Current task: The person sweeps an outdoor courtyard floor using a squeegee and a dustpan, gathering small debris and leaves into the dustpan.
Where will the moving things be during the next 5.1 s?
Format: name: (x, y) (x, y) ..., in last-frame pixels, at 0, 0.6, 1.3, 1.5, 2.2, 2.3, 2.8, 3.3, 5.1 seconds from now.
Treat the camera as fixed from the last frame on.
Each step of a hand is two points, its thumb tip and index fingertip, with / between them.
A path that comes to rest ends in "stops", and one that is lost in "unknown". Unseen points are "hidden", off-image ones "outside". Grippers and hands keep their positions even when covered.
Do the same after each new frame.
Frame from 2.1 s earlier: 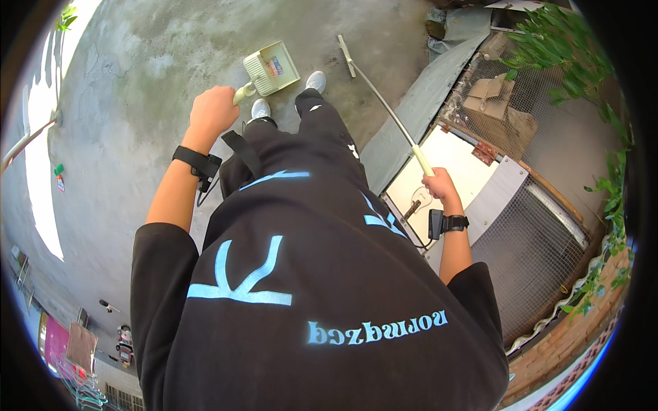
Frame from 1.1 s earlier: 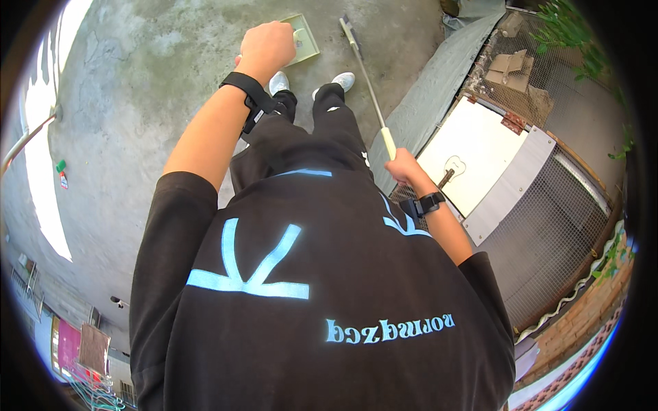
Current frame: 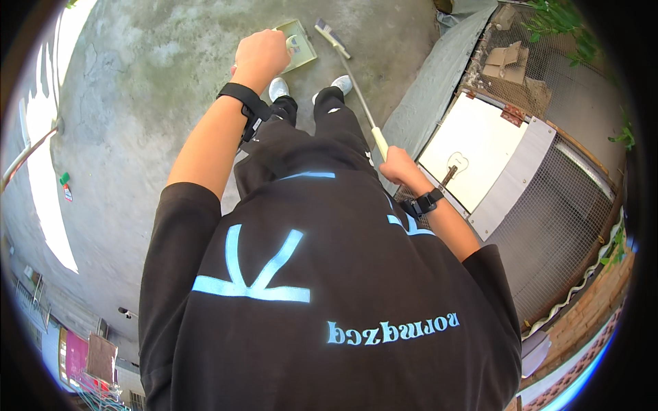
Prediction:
pale green long-handled dustpan: (297, 46) (298, 47) (296, 45) (290, 45) (293, 42) (293, 41) (293, 43) (296, 43) (265, 49)
squeegee broom with metal shaft: (359, 92) (351, 91) (352, 99) (370, 95) (380, 80) (373, 74) (376, 72) (377, 86) (358, 40)
left hand: (280, 53)/(271, 53) (276, 54)/(272, 51) (273, 57)/(270, 53) (265, 58)/(262, 55) unknown
right hand: (389, 168)/(391, 165) (385, 166)/(387, 166) (414, 170)/(412, 169) (446, 176)/(445, 175) (438, 161)/(436, 160) (411, 157)/(411, 155) (436, 146)/(436, 144) (449, 155)/(449, 156) (404, 105)/(406, 106)

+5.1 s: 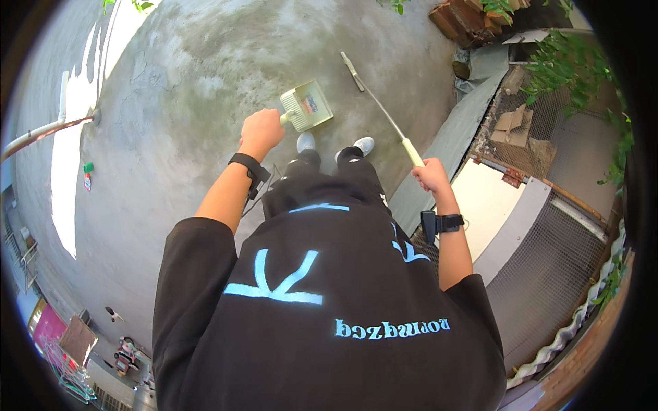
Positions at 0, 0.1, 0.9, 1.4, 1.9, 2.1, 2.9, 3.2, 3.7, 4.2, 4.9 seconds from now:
pale green long-handled dustpan: (306, 106) (308, 105) (283, 113) (285, 113) (296, 114) (295, 109) (291, 115) stops
squeegee broom with metal shaft: (383, 111) (389, 98) (363, 131) (380, 121) (357, 121) (358, 111) (341, 128) (349, 129) (363, 127) (342, 141) (323, 100)
left hand: (276, 128)/(273, 125) (287, 124)/(284, 122) (256, 143)/(254, 141) (269, 134)/(269, 131) (281, 124)/(281, 120) (281, 123)/(281, 119) (278, 124)/(273, 122) (272, 127)/(271, 124) (276, 125)/(274, 121) (271, 129)/(271, 125) (268, 131)/(265, 127)
right hand: (414, 173)/(415, 173) (399, 159)/(403, 160) (427, 183)/(425, 180) (416, 182)/(417, 184) (426, 177)/(422, 175) (410, 183)/(410, 179) (407, 179)/(401, 179) (409, 167)/(401, 167) (419, 186)/(410, 183) (396, 181)/(388, 179) (404, 172)/(391, 168)

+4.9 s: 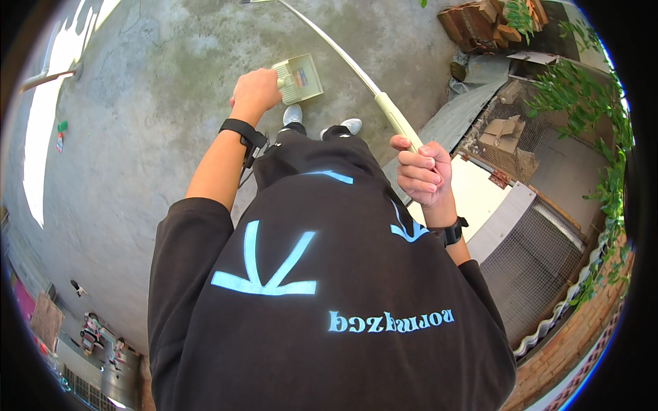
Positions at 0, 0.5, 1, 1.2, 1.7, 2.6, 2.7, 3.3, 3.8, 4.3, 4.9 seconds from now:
pale green long-handled dustpan: (297, 79) (294, 79) (286, 64) (271, 52) (178, 51) (109, 86) (105, 83) (93, 77) (96, 75) (96, 79) (92, 84)
squeegee broom with metal shaft: (352, 64) (369, 43) (371, 51) (360, 37) (302, 8) outside outside (155, 31) (152, 32) (144, 32) (158, 17)
left hand: (269, 93)/(266, 89) (225, 113)/(222, 112) (223, 161)/(217, 166) (227, 166)/(223, 174) (207, 171)/(210, 184) (118, 176)/(120, 186) (107, 170)/(109, 179) (91, 100)/(92, 101) (92, 90)/(94, 90) (90, 94)/(92, 94) (84, 105)/(86, 105)
right hand: (425, 149)/(412, 144) (442, 147)/(427, 138) (423, 127)/(411, 122) (413, 102)/(400, 99) (331, 15)/(328, 24) outside (236, 1)/(239, 3) (186, 48)/(185, 46) (178, 45)/(187, 43) (178, 37)/(180, 38) (188, 20)/(189, 21)

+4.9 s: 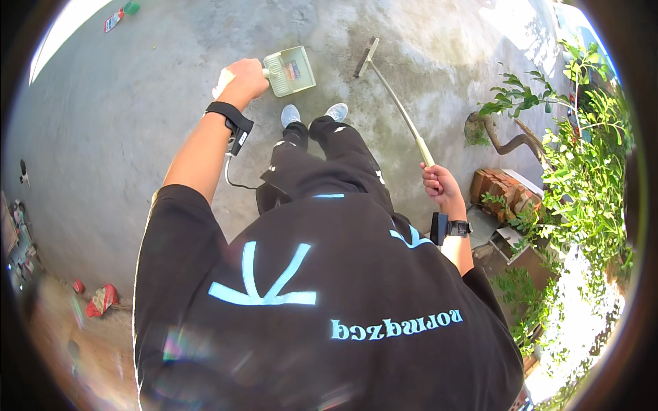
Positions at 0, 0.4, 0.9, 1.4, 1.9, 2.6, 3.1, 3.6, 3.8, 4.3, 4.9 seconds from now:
pale green long-handled dustpan: (289, 72) (304, 79) (303, 78) (300, 78) (297, 75) outside outside outside outside outside outside
squeegee broom with metal shaft: (400, 109) (375, 132) (391, 133) (371, 110) (396, 104) (410, 71) (452, 36) (464, 22) (473, 17) (498, 29) (504, 68)
left hand: (259, 80)/(256, 79) (281, 96)/(279, 92) (281, 85)/(279, 81) (272, 84)/(269, 80) (207, 114)/(202, 116) (220, 106)/(211, 117) outside outside outside unknown
right hand: (427, 169)/(424, 166) (384, 190)/(388, 190) (411, 200)/(413, 200) (421, 178)/(417, 174) (423, 170)/(419, 168) (414, 76)/(414, 79) (427, 15)/(432, 19) (449, 11)/(454, 17) (466, 12)/(468, 16) (494, 32)/(490, 32) (487, 50)/(489, 51)

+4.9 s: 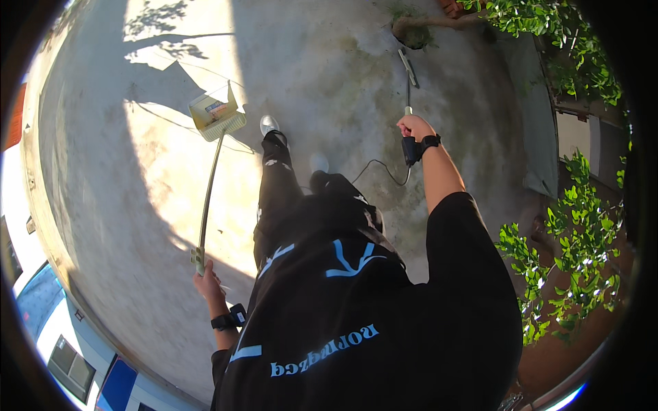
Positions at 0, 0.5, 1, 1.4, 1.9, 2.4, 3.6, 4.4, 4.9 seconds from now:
pale green long-handled dustpan: (217, 113) (209, 71) (214, 38) (214, 43) (215, 49) (207, 44) (211, 48) (217, 38) (222, 34)
squeegee broom with metal shaft: (408, 92) (368, 68) (374, 57) (366, 57) (340, 54) (361, 55) (353, 47) (308, 12) (320, 13)
left hand: (209, 259)/(210, 268) (185, 188)/(184, 199) (168, 157)/(166, 168) unknown
right hand: (397, 127)/(401, 129) (400, 121)/(403, 117) (370, 105)/(374, 103) (404, 119)/(406, 118) (345, 100)/(349, 99) (357, 93)/(364, 92) (385, 75)/(386, 78) (323, 33)/(328, 37) (357, 39)/(358, 41)

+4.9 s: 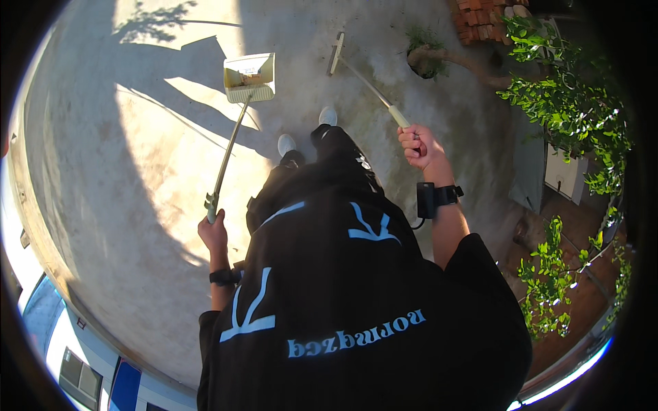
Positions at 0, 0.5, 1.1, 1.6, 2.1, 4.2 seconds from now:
pale green long-handled dustpan: (250, 78) (241, 82) (245, 91) (253, 75) (260, 75) (243, 68)
squeegee broom with metal shaft: (370, 86) (414, 55) (411, 26) (407, 26) (390, 1) (381, 0)
left hand: (221, 210)/(218, 222) (232, 209)/(230, 221) (259, 228)/(259, 243) (256, 208)/(255, 225) (263, 227)/(264, 245) (262, 220)/(263, 236)
right hand: (404, 129)/(404, 130) (427, 93)/(431, 96) (417, 65)/(421, 64) (450, 68)/(452, 69) (402, 38)/(402, 41) (414, 44)/(420, 44)

